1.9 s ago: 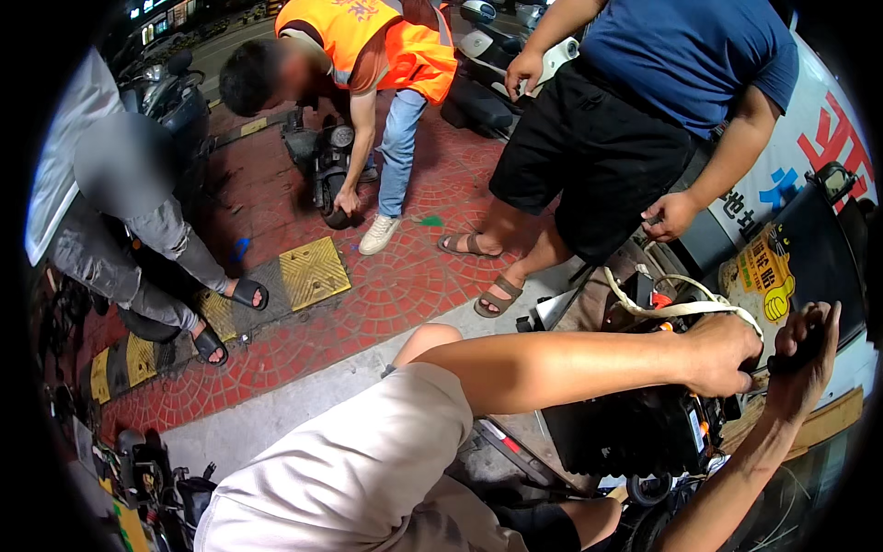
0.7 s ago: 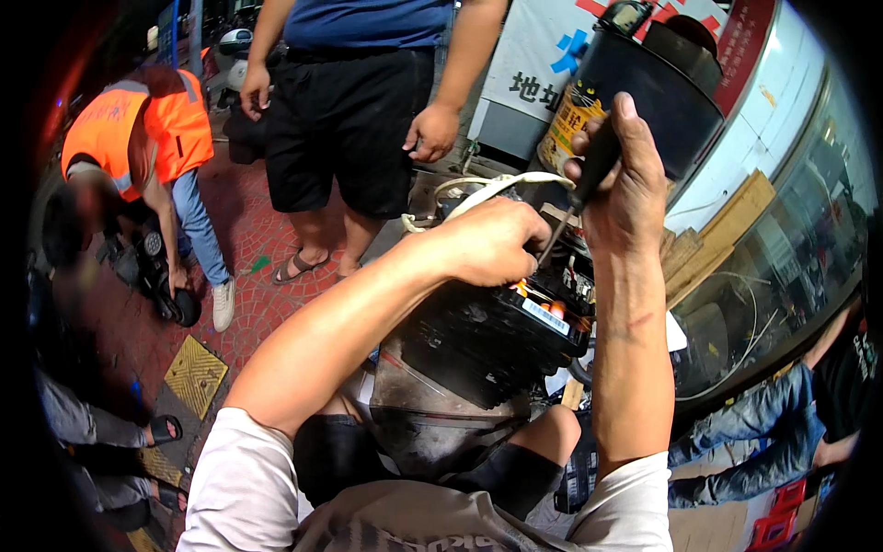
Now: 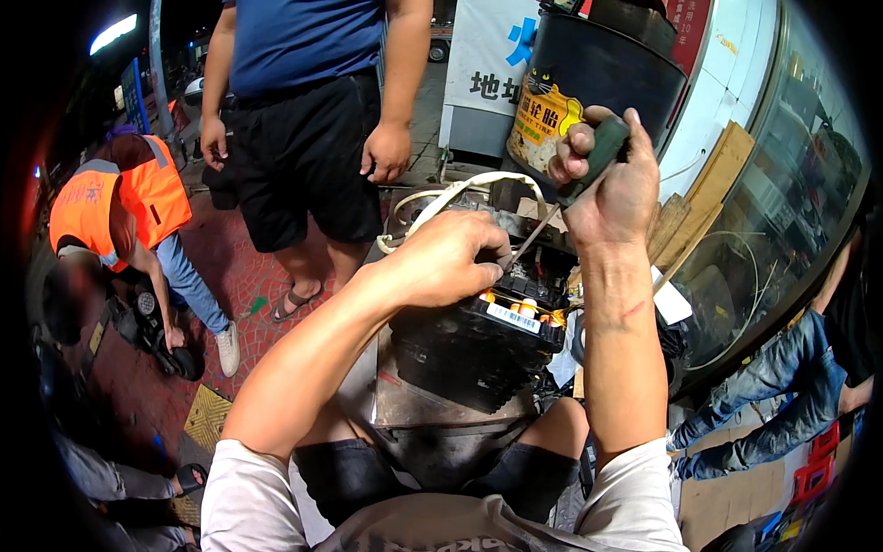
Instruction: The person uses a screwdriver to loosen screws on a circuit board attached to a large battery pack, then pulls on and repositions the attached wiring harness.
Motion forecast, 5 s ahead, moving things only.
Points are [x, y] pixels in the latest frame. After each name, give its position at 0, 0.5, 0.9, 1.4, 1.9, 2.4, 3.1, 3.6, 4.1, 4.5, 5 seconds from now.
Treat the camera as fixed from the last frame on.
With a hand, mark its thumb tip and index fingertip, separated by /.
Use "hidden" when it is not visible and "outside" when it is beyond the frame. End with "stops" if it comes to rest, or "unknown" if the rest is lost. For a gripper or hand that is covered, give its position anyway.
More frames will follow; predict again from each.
green-handled screwdriver: [571, 189] [572, 206] [577, 230] [590, 222] [596, 235] [610, 236] [565, 195] [544, 191] [536, 187] [530, 187] [527, 190]
left hand: [492, 273]/[498, 260] [493, 241]/[487, 240] [488, 242]/[481, 241] [511, 242]/[509, 243] [491, 274]/[489, 272] [490, 281]/[490, 275] [486, 286]/[489, 276] [482, 280]/[488, 270] [486, 278]/[489, 277] [487, 274]/[489, 271] [469, 247]/[477, 243]
right hand: [633, 115]/[587, 110] [641, 142]/[598, 145] [654, 186]/[624, 198] [681, 199]/[652, 206] [688, 204]/[659, 212] [702, 173]/[660, 195] [612, 96]/[577, 141] [552, 78]/[523, 132] [549, 67]/[512, 114] [539, 144]/[532, 126] [518, 147]/[527, 134]

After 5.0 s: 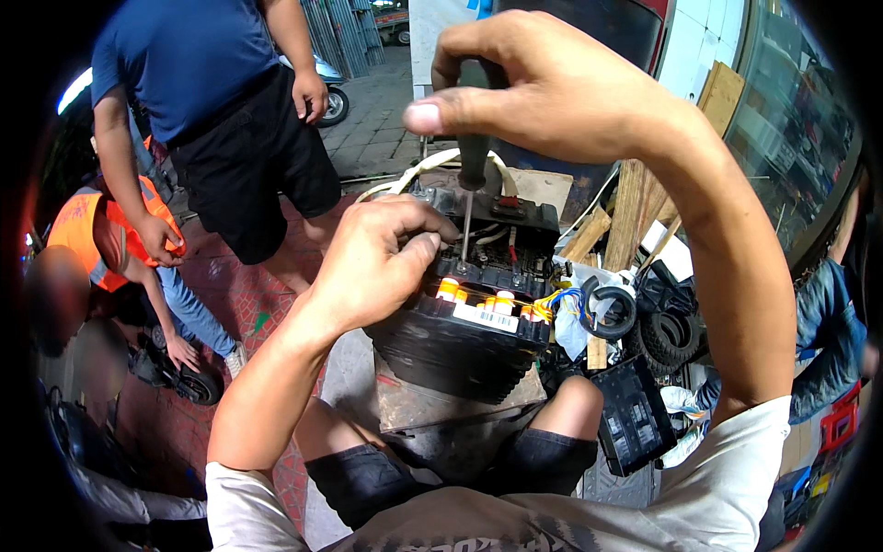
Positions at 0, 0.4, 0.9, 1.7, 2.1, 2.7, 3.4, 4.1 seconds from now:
green-handled screwdriver: [472, 166] [484, 162] [487, 161] [482, 162] [485, 166] [485, 165] [545, 169] [560, 176]
left hand: [428, 239]/[439, 232] [356, 207]/[377, 201] [408, 225]/[422, 219] [457, 246]/[457, 240] [458, 246]/[456, 242] [471, 242]/[465, 240] [528, 241]/[518, 240] [531, 246]/[521, 246]
right hand: [446, 117]/[464, 99] [439, 119]/[470, 101] [450, 121]/[471, 95] [450, 128]/[463, 93] [457, 129]/[463, 96] [448, 105]/[482, 80] [517, 98]/[542, 85] [546, 59]/[515, 74]

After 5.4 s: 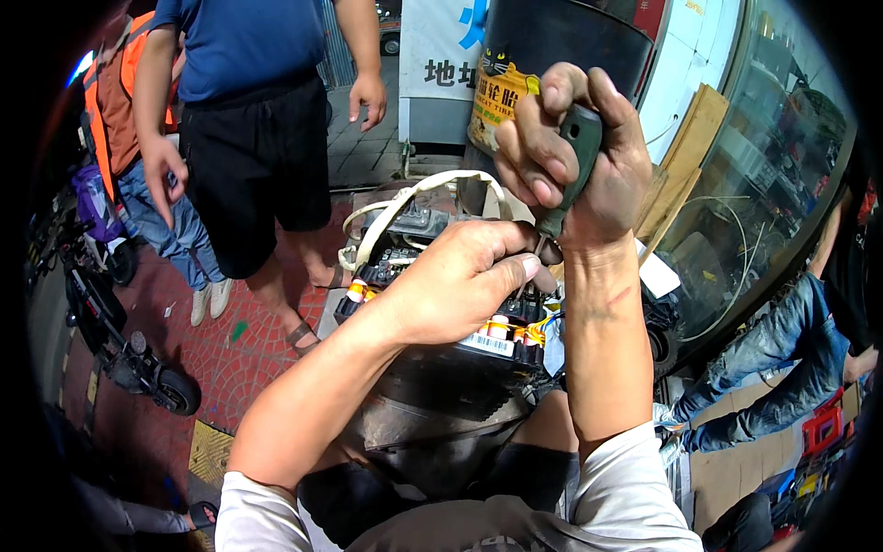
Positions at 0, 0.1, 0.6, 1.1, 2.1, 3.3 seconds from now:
green-handled screwdriver: [560, 204] [569, 205] [559, 200] [571, 211] [573, 223] hidden
left hand: [534, 267]/[546, 272] [537, 265]/[544, 268] [541, 267]/[515, 259] [541, 262]/[520, 250] [520, 301]/[518, 283] [490, 254]/[486, 248]
right hand: [614, 73]/[570, 111] [631, 79]/[573, 109] [623, 82]/[556, 84] [619, 85]/[569, 88] [641, 127]/[610, 112] [525, 289]/[511, 280]

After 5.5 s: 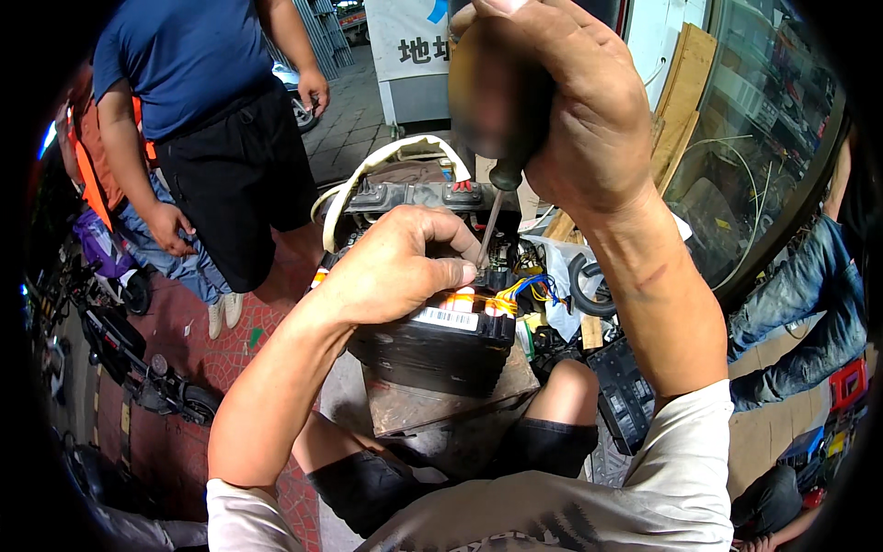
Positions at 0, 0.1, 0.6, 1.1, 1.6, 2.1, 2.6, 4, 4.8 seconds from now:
green-handled screwdriver: [506, 168] [504, 166] [506, 165] [491, 172] [512, 143] [524, 153] [512, 155] [500, 174] hidden
black battery lid with white wiring harness: [418, 196] [418, 196] [418, 196] [418, 196] [418, 196] [418, 196] [418, 196] [418, 196] [453, 206]
left hand: [472, 277]/[471, 271] [472, 276]/[471, 270] [478, 269]/[484, 261] [478, 264]/[478, 259] [482, 258]/[485, 250] [505, 260]/[496, 251] [504, 257]/[489, 247] [494, 255]/[490, 247] [399, 224]/[427, 157]
right hand: outside/[472, 27] outside/[463, 30] [505, 103]/[498, 70] [430, 110]/[479, 90] [491, 207]/[473, 192] [504, 211]/[498, 211] [492, 217]/[501, 208] [487, 71]/[477, 53] [613, 147]/[600, 123]

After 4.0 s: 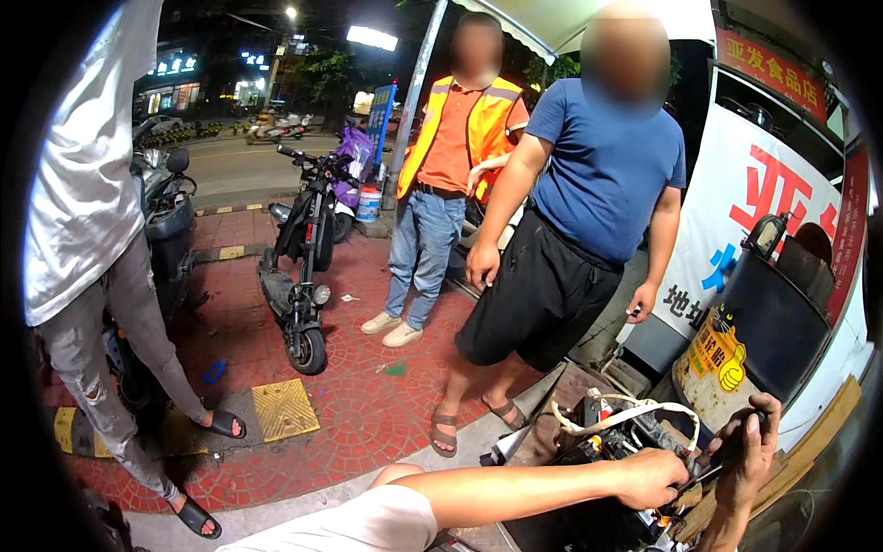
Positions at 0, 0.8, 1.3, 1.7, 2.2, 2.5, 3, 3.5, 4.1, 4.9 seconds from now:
green-handled screwdriver: [723, 460] hidden hidden hidden hidden hidden [715, 443] [716, 434] [702, 428] [708, 430]
black battery lid with white wiring harness: [635, 428] [651, 448] [640, 442] [639, 441] [638, 433] [637, 427] [647, 432] [647, 429] [642, 425] [666, 448]
left hand: [669, 494]/[667, 489] [660, 447]/[695, 425] [645, 435]/[689, 413] [646, 432]/[663, 414] [617, 442]/[611, 429] [621, 438]/[622, 428] [696, 413]/[700, 415] [686, 418]/[692, 408] [643, 414]/[669, 397] [629, 387]/[631, 381]
right hand: [756, 415]/[755, 396] [762, 472]/[765, 457] [677, 472]/[702, 448] [677, 466]/[706, 434] [676, 478]/[690, 463] [664, 484]/[673, 470] [692, 448]/[696, 445] [695, 431]/[700, 434] [685, 428]/[689, 435] [689, 429]/[691, 439]

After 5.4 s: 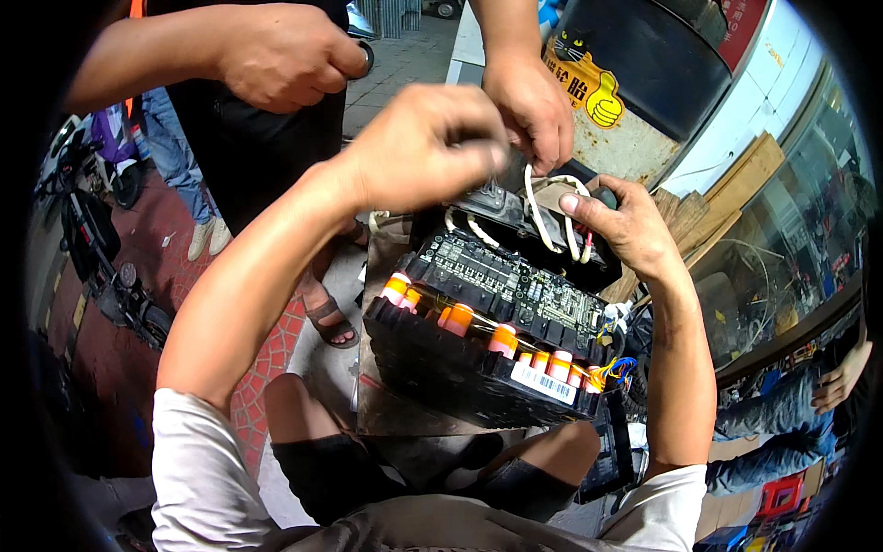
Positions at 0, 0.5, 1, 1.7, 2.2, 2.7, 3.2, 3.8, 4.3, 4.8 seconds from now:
green-handled screwdriver: [602, 197] [615, 196] [682, 211] [601, 199] [595, 201] [587, 183] [569, 180] [584, 171] [570, 158] [576, 158]
black battery lid with white wiring harness: [513, 214] [547, 226] [527, 240] [514, 233] [516, 237] [516, 234] [515, 241] [534, 236] [545, 233] [549, 235]
left hand: [500, 149]/[508, 146] [555, 251]/[600, 238] [560, 238]/[587, 229] [547, 223]/[558, 226] [539, 219]/[554, 228] [574, 225]/[564, 232] [559, 230]/[534, 233] [574, 224]/[541, 239] [570, 224]/[552, 228] [540, 218]/[541, 219]
right hand: [564, 202]/[578, 212] [578, 185]/[582, 207] [784, 102]/[757, 139] [697, 89]/[675, 140] [698, 90]/[662, 133] [672, 56]/[633, 104] [642, 41]/[607, 61] [636, 51]/[608, 71] [566, 57]/[569, 97] [562, 104]/[575, 114]

